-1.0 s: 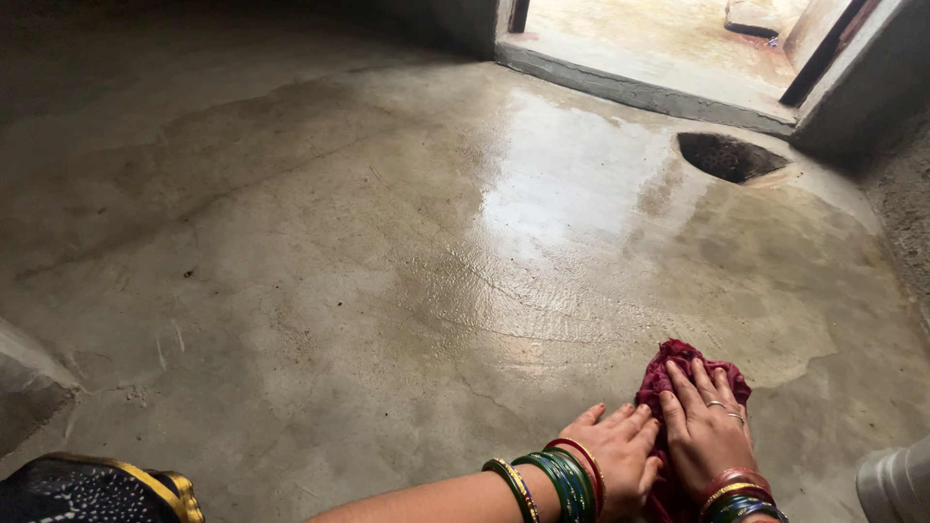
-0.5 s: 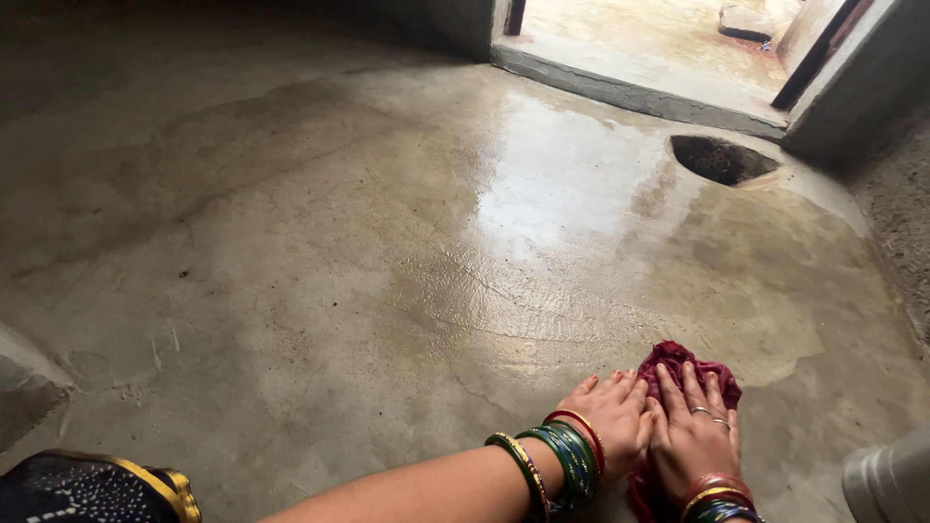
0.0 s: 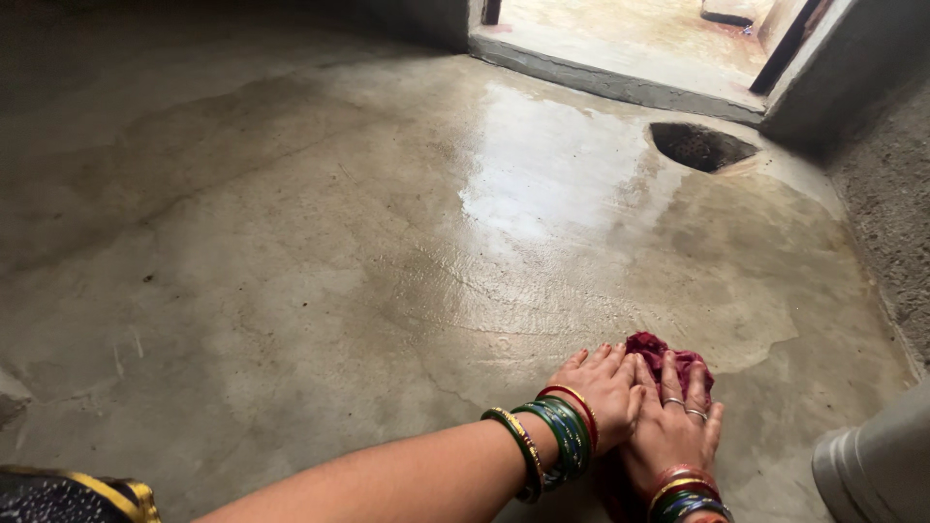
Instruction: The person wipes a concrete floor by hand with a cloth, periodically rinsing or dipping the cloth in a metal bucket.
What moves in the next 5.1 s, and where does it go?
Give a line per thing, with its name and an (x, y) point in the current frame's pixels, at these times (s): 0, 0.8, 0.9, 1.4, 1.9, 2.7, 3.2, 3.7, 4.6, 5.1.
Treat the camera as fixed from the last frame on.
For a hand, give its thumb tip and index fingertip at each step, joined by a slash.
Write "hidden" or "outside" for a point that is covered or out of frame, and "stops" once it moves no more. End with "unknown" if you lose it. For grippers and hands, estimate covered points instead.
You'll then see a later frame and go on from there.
maroon cloth: (661, 398) (682, 355) (687, 345) (721, 346) (749, 367) (755, 405) (711, 396) (678, 364) (603, 323) (585, 305)
left hand: (639, 393)/(627, 354) (658, 347)/(644, 315) (663, 338)/(648, 308) (695, 327)/(678, 302) (712, 340)/(695, 311) (710, 381)/(696, 348) (662, 376)/(654, 340) (628, 346)/(618, 313) (559, 315)/(549, 286) (544, 300)/(533, 276)
right hand: (622, 411)/(641, 359) (650, 356)/(660, 315) (659, 341)/(669, 306) (692, 329)/(715, 307) (722, 341)/(757, 329) (720, 378)/(760, 364) (672, 370)/(710, 352) (638, 340)/(672, 321) (569, 309)/(596, 285) (554, 289)/(577, 261)

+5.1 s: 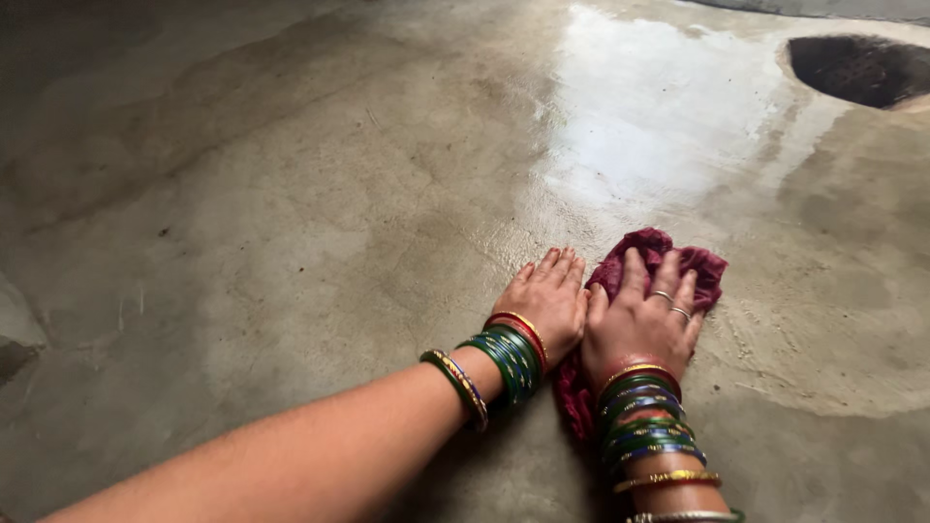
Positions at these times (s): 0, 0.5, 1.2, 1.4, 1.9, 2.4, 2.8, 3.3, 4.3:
maroon cloth: (644, 308) (652, 316) (720, 402) (730, 417) (802, 478) outside outside outside outside
left hand: (583, 295)/(575, 258) (596, 299)/(587, 259) (662, 367)/(658, 317) (672, 380)/(670, 326) (731, 430)/(728, 369) outside/(817, 479) outside outside outside
right hand: (595, 283)/(638, 243) (608, 293)/(642, 262) (677, 363)/(718, 333) (687, 376)/(730, 349) (753, 428)/(804, 404) outside outside outside outside

